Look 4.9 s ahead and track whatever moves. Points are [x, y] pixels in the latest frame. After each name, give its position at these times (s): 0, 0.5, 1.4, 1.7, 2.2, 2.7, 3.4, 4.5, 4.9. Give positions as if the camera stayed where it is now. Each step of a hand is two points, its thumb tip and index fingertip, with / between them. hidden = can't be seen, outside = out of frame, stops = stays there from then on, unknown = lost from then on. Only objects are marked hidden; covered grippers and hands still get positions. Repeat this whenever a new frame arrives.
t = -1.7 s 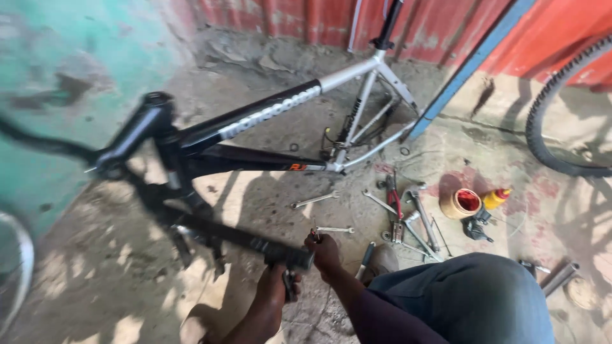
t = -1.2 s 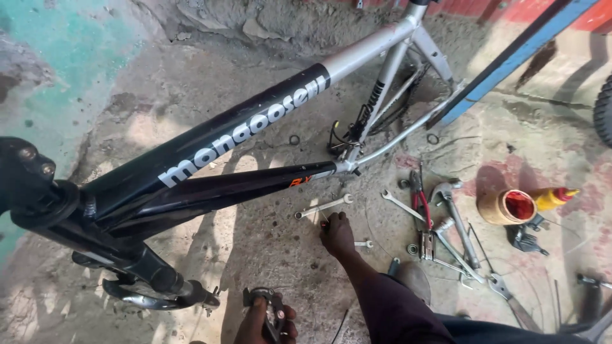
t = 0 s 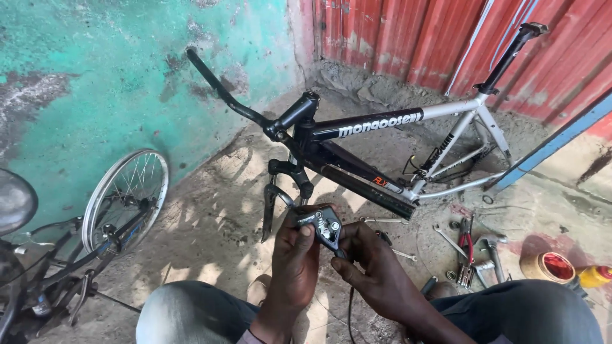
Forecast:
black gear shifter with cable: [325, 227] [319, 226] [327, 227] [329, 227] [327, 238] [328, 237] [337, 225] [340, 218] [337, 224]
left hand: [312, 227]/[322, 208] [301, 231]/[310, 209] [306, 221]/[321, 211] [300, 219]/[338, 211] [295, 212]/[328, 219] [280, 210]/[323, 201] [282, 213]/[312, 208] [306, 216]/[322, 199] [293, 215]/[327, 197]
right hand: [335, 266]/[334, 243] [334, 262]/[332, 243] [333, 243]/[327, 239] [325, 247]/[332, 223] [315, 257]/[317, 216] [320, 258]/[329, 223] [328, 244]/[340, 213] [331, 238]/[346, 205] [328, 245]/[343, 211]

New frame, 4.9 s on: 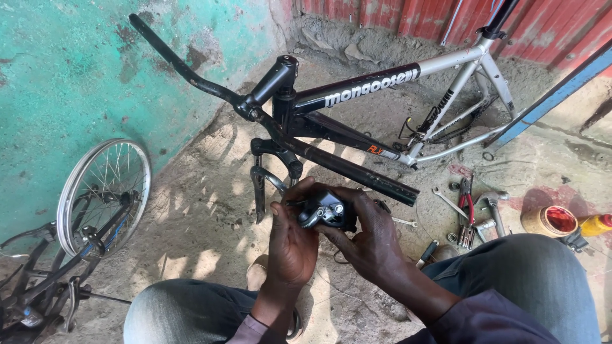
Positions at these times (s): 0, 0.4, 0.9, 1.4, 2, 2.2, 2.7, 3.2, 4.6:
black gear shifter with cable: [327, 211] [321, 220] [316, 227] [313, 227] [329, 202] [329, 202] [327, 208] [323, 206] [330, 209]
left hand: [274, 207]/[312, 182] [270, 219]/[322, 187] [261, 220]/[317, 199] [261, 205]/[305, 206] [296, 205]/[311, 183] [298, 207]/[309, 186] [279, 201]/[305, 196] [280, 197]/[301, 204] [287, 201]/[311, 199]
right hand: [319, 234]/[333, 195] [316, 244]/[324, 196] [315, 248]/[317, 202] [309, 251]/[309, 204] [321, 217]/[333, 201] [323, 217]/[335, 197] [320, 232]/[325, 198] [316, 226]/[321, 213] [320, 228]/[331, 196]

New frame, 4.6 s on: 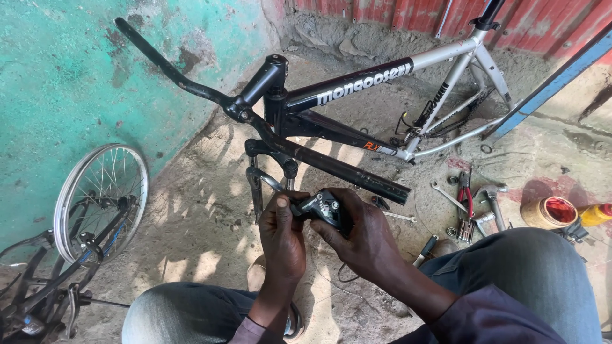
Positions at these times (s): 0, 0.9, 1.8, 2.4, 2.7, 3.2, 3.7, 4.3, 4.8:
left hand: [281, 201]/[305, 199] [303, 200]/[313, 200] [307, 208]/[316, 202] [325, 217]/[324, 195] [322, 211]/[322, 200] [332, 215]/[316, 208] [306, 204]/[313, 204] [307, 208]/[310, 199] [305, 202]/[300, 204]
right hand: [315, 227]/[325, 195] [324, 218]/[314, 218] [341, 195]/[327, 238] [351, 195]/[318, 213] [350, 197]/[319, 215] [340, 203]/[329, 235] [342, 202]/[327, 235] [347, 203]/[324, 227] [349, 196]/[326, 230]

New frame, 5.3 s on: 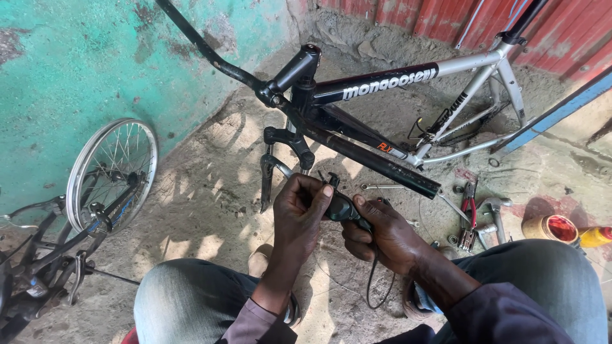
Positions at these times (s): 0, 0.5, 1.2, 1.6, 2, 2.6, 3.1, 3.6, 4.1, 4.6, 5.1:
black gear shifter with cable: [339, 204] [345, 196] [353, 197] [353, 202] [353, 202] [347, 200] [347, 205] [340, 209] [351, 197] [352, 197] [345, 203]
left hand: [327, 189]/[323, 193] [335, 195]/[332, 184] [348, 209]/[338, 180] [348, 210]/[347, 194] [345, 208]/[346, 201] [327, 196]/[337, 177] [305, 196]/[334, 181] [301, 190]/[329, 185] [336, 201]/[334, 180] [351, 205]/[344, 176] [344, 204]/[339, 192]
right hand: [358, 194]/[345, 219] [355, 202]/[339, 203] [351, 209]/[343, 177] [351, 210]/[346, 175] [350, 209]/[344, 175] [338, 216]/[355, 177] [329, 223]/[350, 187] [328, 225]/[338, 192] [344, 208]/[356, 185] [348, 209]/[364, 180] [342, 220]/[355, 190]

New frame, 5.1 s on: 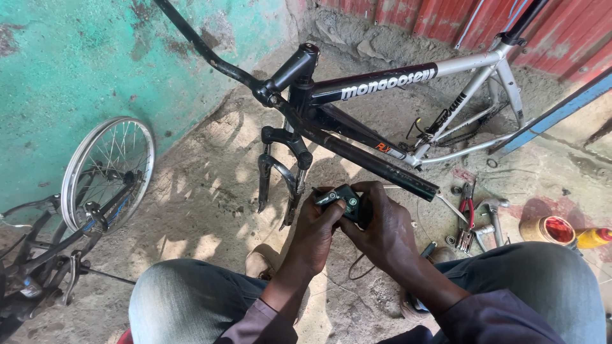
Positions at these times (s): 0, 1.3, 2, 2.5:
black gear shifter with cable: [344, 202] [237, 202] [306, 191] [379, 181]
small red plastic bucket: [124, 338] [124, 338] [129, 276] [253, 218]
left hand: [344, 203]/[338, 191] [113, 289]/[98, 287] [122, 294]/[131, 299] [219, 216]/[226, 204]
right hand: [341, 219]/[354, 189] [232, 216]/[231, 200] [303, 206]/[299, 192] [376, 188]/[380, 176]

